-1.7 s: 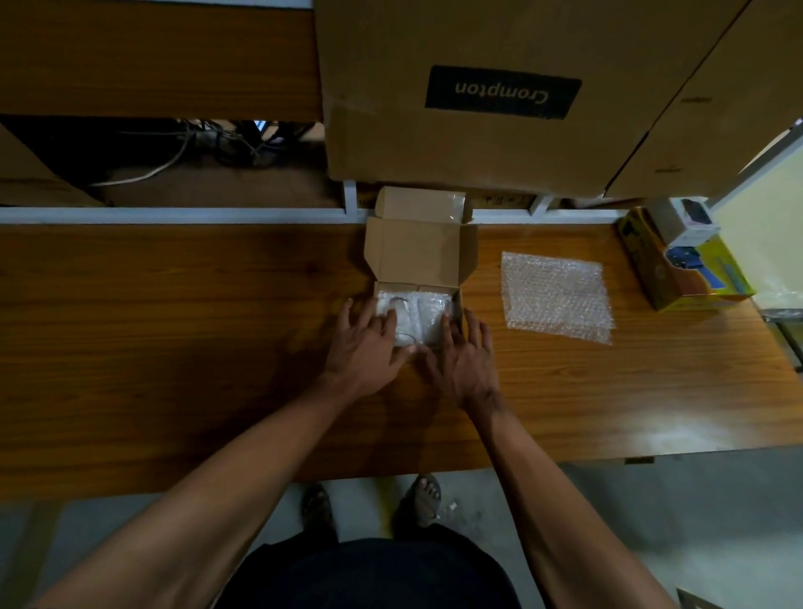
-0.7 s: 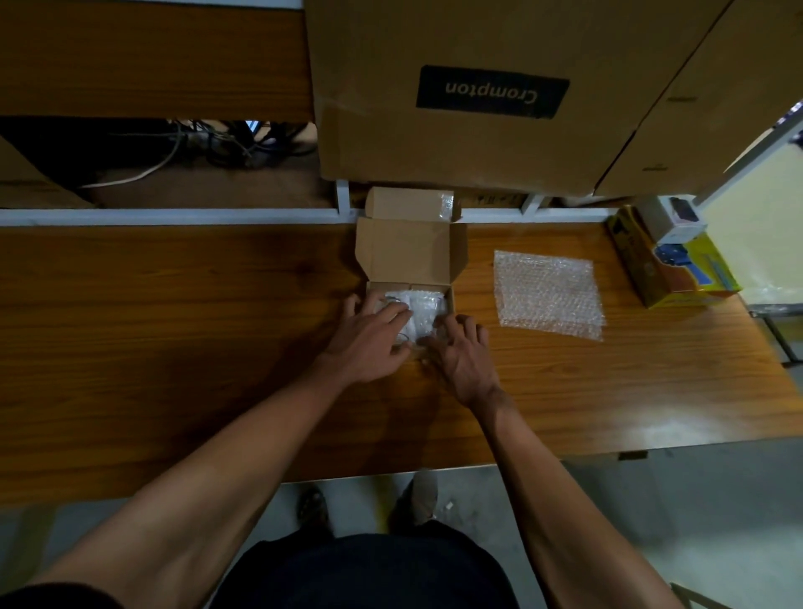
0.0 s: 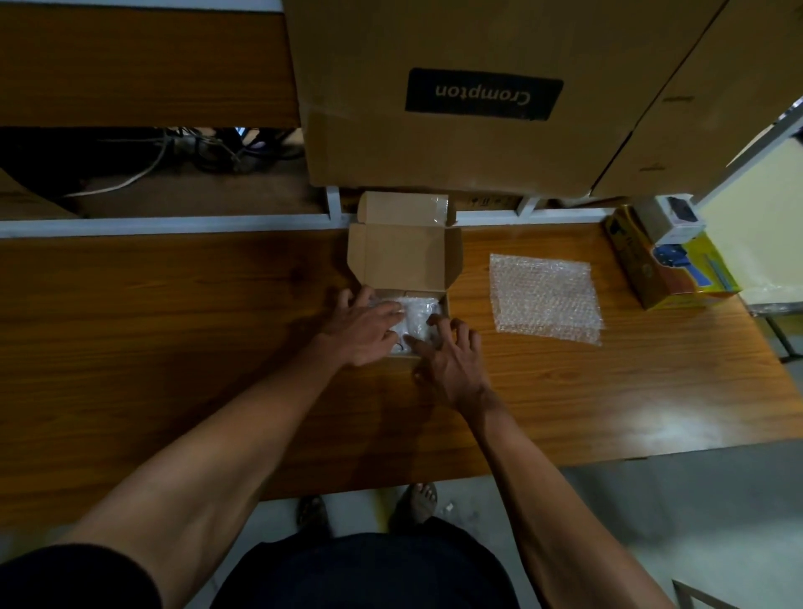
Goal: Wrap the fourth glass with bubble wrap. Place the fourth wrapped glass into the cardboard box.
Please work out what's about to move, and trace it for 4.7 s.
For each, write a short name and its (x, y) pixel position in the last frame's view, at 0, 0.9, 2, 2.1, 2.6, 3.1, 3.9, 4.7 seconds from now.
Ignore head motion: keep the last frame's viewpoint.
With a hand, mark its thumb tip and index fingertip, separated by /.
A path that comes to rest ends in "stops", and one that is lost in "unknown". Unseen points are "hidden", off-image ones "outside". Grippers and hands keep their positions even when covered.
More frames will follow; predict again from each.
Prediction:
left hand: (396, 333)/(404, 310) (383, 321)/(377, 302) (383, 348)/(368, 332) (381, 354)/(365, 338) (384, 368)/(377, 353) (441, 329)/(434, 314) (500, 294)/(488, 267) (503, 291)/(496, 268)
right hand: (419, 373)/(410, 334) (405, 331)/(437, 298) (419, 354)/(439, 336) (421, 362)/(441, 343) (434, 368)/(438, 352) (474, 326)/(478, 313) (577, 320)/(608, 309) (596, 296)/(609, 291)

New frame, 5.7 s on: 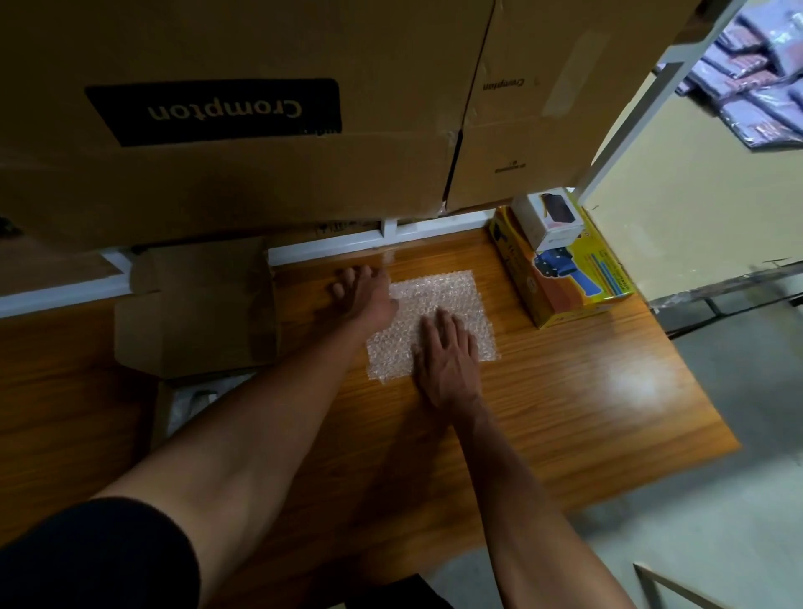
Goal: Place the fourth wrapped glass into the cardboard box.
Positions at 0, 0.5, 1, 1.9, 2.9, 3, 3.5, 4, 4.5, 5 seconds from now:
clear bubble wrap sheet: (427, 323) (412, 330) (285, 358) (212, 429) (201, 428) (205, 427) stops
left hand: (396, 306)/(386, 281) (394, 303)/(397, 291) (245, 318)/(246, 295) (158, 382)/(135, 376) (180, 403)/(177, 391) (197, 412)/(195, 386) (189, 427)/(193, 393) (199, 429)/(191, 385) (195, 434)/(183, 388) (195, 441)/(178, 400)
right hand: (417, 343)/(429, 314) (441, 309)/(501, 278) (345, 326)/(348, 326) (274, 368)/(283, 389) (223, 420)/(227, 380) (223, 421)/(228, 380) (226, 427)/(239, 381) (223, 440)/(250, 383) (222, 442)/(258, 385) (219, 443)/(256, 387)

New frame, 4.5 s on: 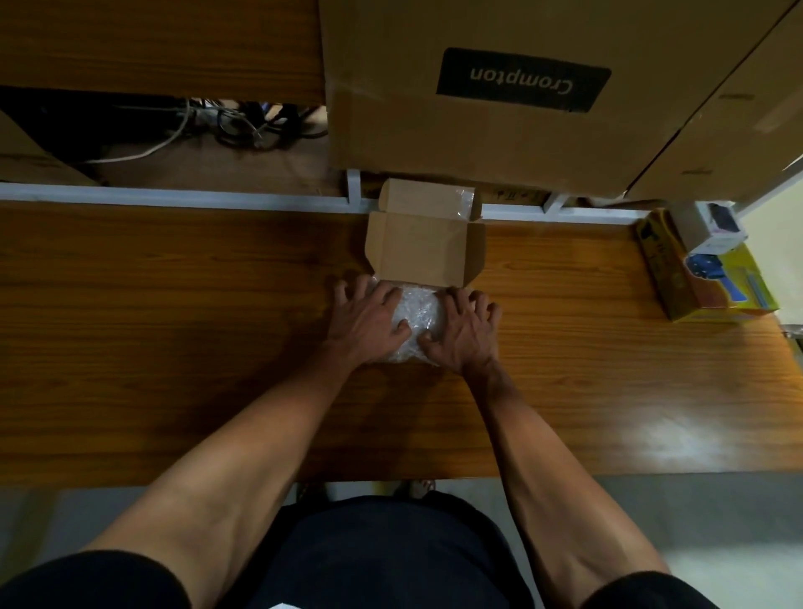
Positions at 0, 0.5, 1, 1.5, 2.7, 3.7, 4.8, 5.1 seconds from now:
left hand: (406, 322)/(393, 289) (407, 326)/(387, 297) (414, 319)/(393, 291) (411, 321)/(390, 291) (390, 329)/(382, 296) (390, 319)/(377, 295) (379, 326)/(363, 324) (394, 346)/(379, 323)
right hand: (423, 333)/(447, 301) (420, 333)/(445, 302) (422, 329)/(447, 301) (424, 330)/(454, 306) (405, 319)/(406, 287) stops

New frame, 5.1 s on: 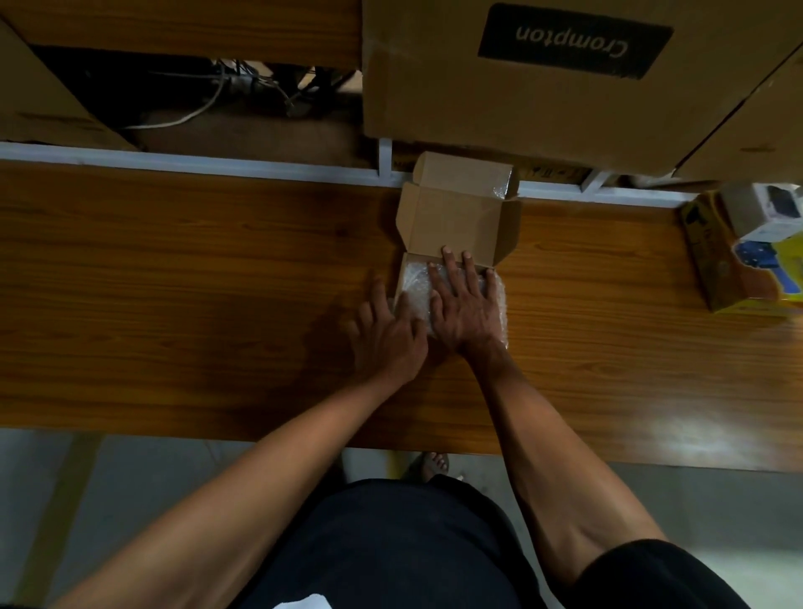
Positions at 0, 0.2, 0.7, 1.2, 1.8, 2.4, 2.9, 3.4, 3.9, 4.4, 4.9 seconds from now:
left hand: (419, 319)/(404, 296) (417, 321)/(399, 305) (427, 315)/(405, 300) (414, 338)/(388, 303) (432, 316)/(403, 310) (436, 311)/(404, 308) (416, 286)/(405, 273) (416, 279)/(408, 268) (432, 292)/(424, 266) (454, 303)/(458, 267) (450, 307)/(458, 267)
right hand: (436, 291)/(438, 261) (436, 291)/(438, 262) (436, 292)/(438, 264) (436, 292)/(438, 263) (435, 293)/(439, 262) (435, 292)/(438, 262) (437, 291)/(438, 263) (436, 291)/(438, 262) (431, 294)/(437, 262) (487, 309)/(500, 282) (470, 304)/(485, 291)

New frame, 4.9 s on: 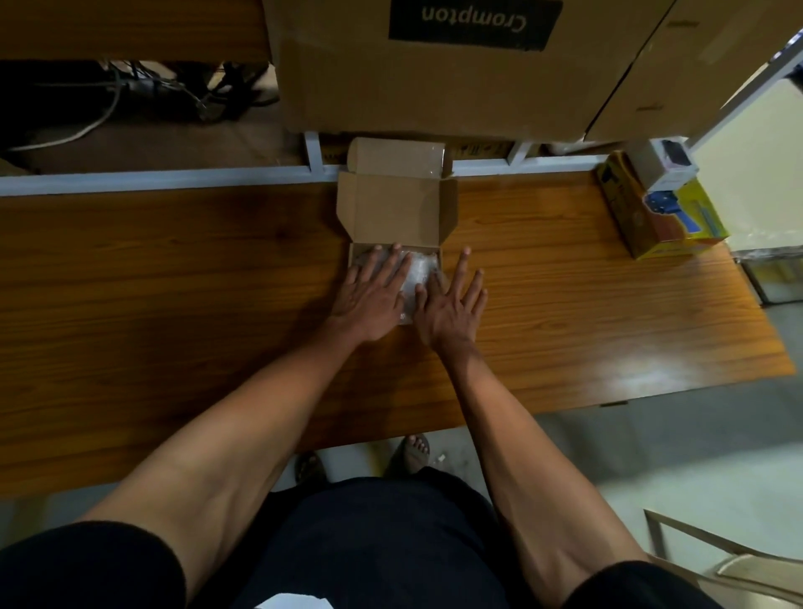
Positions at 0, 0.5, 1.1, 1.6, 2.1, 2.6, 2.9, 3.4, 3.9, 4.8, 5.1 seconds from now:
left hand: (403, 292)/(405, 251) (405, 291)/(407, 250) (402, 293)/(404, 251) (404, 292)/(403, 249) (404, 293)/(402, 250) (406, 294)/(402, 250) (404, 293)/(402, 250) (405, 298)/(402, 250) (403, 291)/(402, 249) (389, 322)/(383, 312) (374, 322)/(373, 309)
right hand: (421, 285)/(434, 270) (426, 277)/(438, 256) (423, 284)/(437, 269) (425, 286)/(434, 274) (428, 287)/(436, 286) (419, 292)/(428, 297) (425, 297)/(436, 287) (429, 288)/(446, 306) (430, 304)/(439, 313) (417, 321)/(418, 309) (426, 317)/(423, 308)

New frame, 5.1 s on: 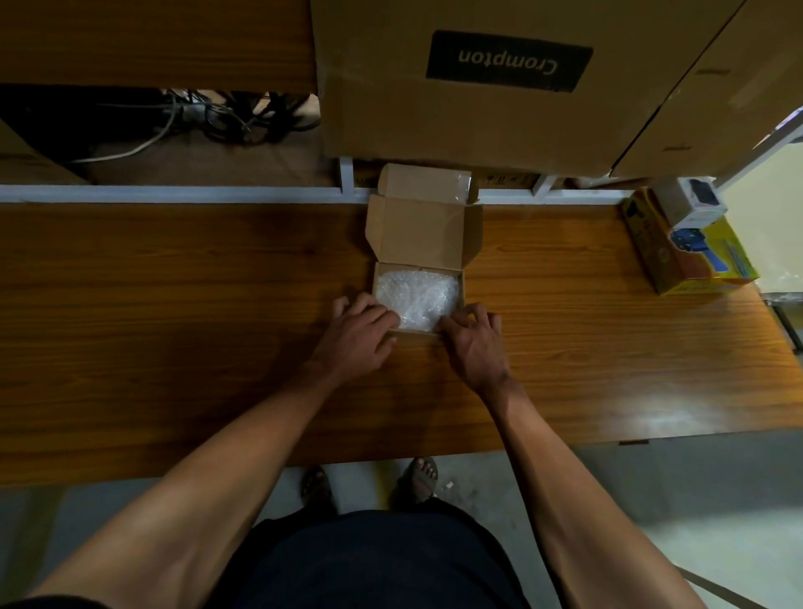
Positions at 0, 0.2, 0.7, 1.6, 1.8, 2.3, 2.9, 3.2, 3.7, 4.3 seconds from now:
left hand: (394, 341)/(393, 328) (394, 339)/(393, 330) (384, 344)/(384, 328) (387, 308)/(391, 303) (409, 311)/(413, 276) (422, 322)/(408, 271) (425, 318)/(404, 272) (409, 322)/(394, 271) (397, 344)/(381, 313) (386, 344)/(376, 318)
right hand: (445, 339)/(443, 331) (442, 338)/(440, 330) (451, 342)/(449, 337) (448, 321)/(448, 318) (436, 323)/(434, 280) (428, 329)/(430, 271) (427, 332)/(437, 275) (443, 329)/(444, 272) (440, 326)/(452, 325) (437, 350)/(451, 333)

